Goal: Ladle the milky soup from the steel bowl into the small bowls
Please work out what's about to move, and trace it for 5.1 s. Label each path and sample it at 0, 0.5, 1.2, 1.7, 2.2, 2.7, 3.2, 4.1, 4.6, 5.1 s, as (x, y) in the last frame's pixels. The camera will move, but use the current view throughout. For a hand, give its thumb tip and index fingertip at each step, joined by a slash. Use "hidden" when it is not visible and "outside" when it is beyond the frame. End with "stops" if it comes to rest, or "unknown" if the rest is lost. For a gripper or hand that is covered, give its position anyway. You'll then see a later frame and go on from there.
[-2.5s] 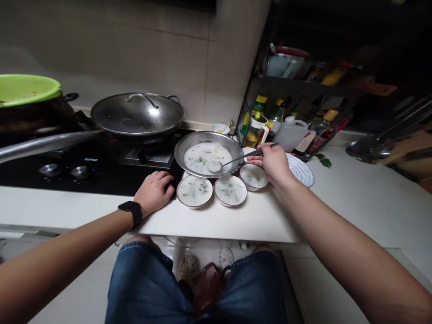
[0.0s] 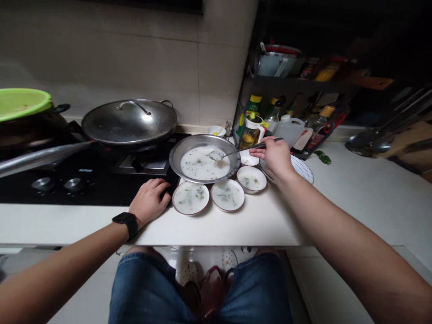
long-handled steel ladle: (244, 148) (280, 144) (249, 148) (238, 155) (275, 142) (266, 151) (239, 159) (291, 169) (253, 161) (234, 159)
right hand: (262, 138)/(265, 138) (297, 131)/(296, 134) (261, 148)/(255, 149) (256, 144)/(257, 144) (294, 134)/(294, 134) (274, 148)/(273, 150) (249, 148)/(248, 151) (314, 153)/(313, 160) (267, 166)/(260, 166) (252, 148)/(254, 148)

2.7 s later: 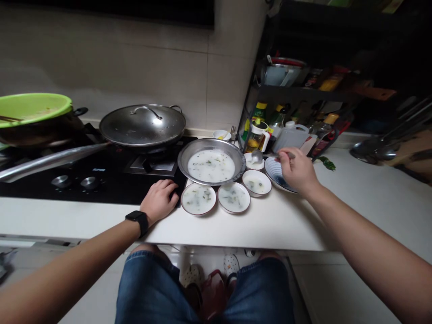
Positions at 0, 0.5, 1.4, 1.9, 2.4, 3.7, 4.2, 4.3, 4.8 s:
long-handled steel ladle: (272, 156) (245, 163) (296, 174) (260, 166) (240, 163) (246, 165) (253, 163) (261, 161) (298, 180)
right hand: (280, 153)/(278, 155) (256, 152)/(254, 156) (319, 159)/(317, 166) (274, 171)/(266, 170) (258, 152)/(260, 153) (253, 162)/(252, 164) (275, 155)/(276, 154) (285, 154)/(287, 153) (318, 174)/(313, 177)

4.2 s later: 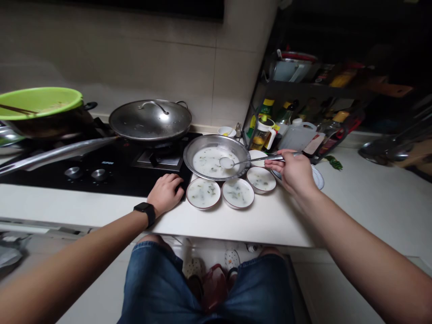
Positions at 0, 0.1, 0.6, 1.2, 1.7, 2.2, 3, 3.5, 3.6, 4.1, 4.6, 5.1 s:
long-handled steel ladle: (258, 159) (267, 158) (304, 177) (253, 161) (250, 159) (293, 148) (256, 155) (247, 159) (249, 157) (292, 147) (274, 158) (249, 162)
right hand: (280, 152)/(282, 151) (291, 151)/(293, 151) (325, 171)/(319, 174) (263, 158)/(259, 161) (270, 152)/(272, 151) (312, 139)/(313, 141) (265, 159)/(260, 159) (264, 149)/(266, 152) (267, 148)/(270, 150) (311, 139)/(312, 142) (281, 165)/(276, 163) (262, 151)/(261, 155)

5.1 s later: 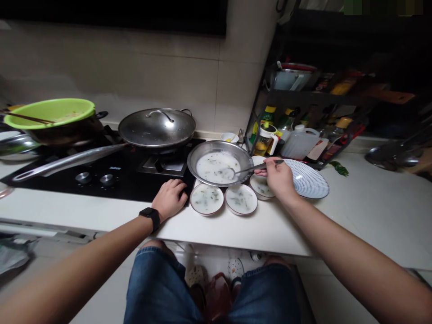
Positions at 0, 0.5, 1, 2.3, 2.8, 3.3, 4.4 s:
long-handled steel ladle: (252, 168) (265, 164) (306, 181) (254, 163) (295, 154) (277, 165) (272, 158)
right hand: (264, 158)/(264, 162) (286, 156)/(289, 155) (330, 169)/(327, 174) (271, 155)/(274, 156) (316, 149)/(315, 147) (285, 168)/(281, 168) (294, 152)/(295, 151)

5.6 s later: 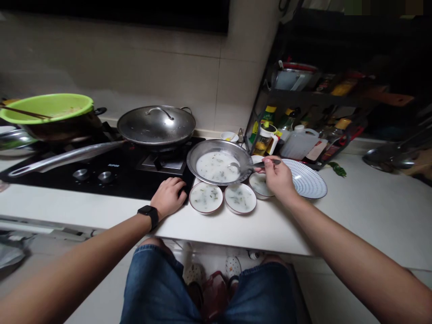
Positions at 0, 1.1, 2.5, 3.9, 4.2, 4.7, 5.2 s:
long-handled steel ladle: (254, 166) (306, 181) (251, 162) (246, 168) (243, 169) (287, 164) (307, 185)
right hand: (264, 158)/(262, 161) (332, 169)/(329, 175) (271, 155)/(273, 154) (255, 162)/(255, 164) (259, 157)/(262, 159) (310, 156)/(314, 158) (322, 186)/(319, 184)

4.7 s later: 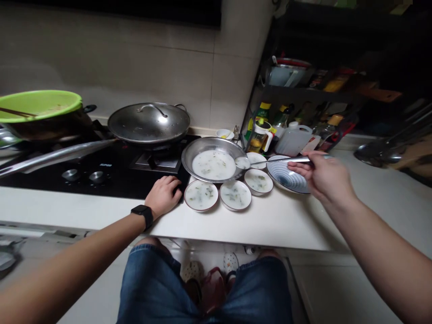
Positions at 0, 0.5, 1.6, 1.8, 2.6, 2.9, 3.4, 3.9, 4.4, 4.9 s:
long-handled steel ladle: (281, 160) (300, 180) (243, 164) (258, 157) (276, 158) (254, 155) (240, 163) (278, 158) (326, 174) (309, 168)
right hand: (303, 152)/(306, 153) (314, 181)/(311, 180) (260, 154)/(263, 154) (278, 149)/(279, 148) (282, 160)/(282, 159) (264, 154)/(262, 153) (257, 156)/(258, 154) (303, 153)/(303, 151) (353, 173)/(353, 170) (322, 180)/(315, 177)

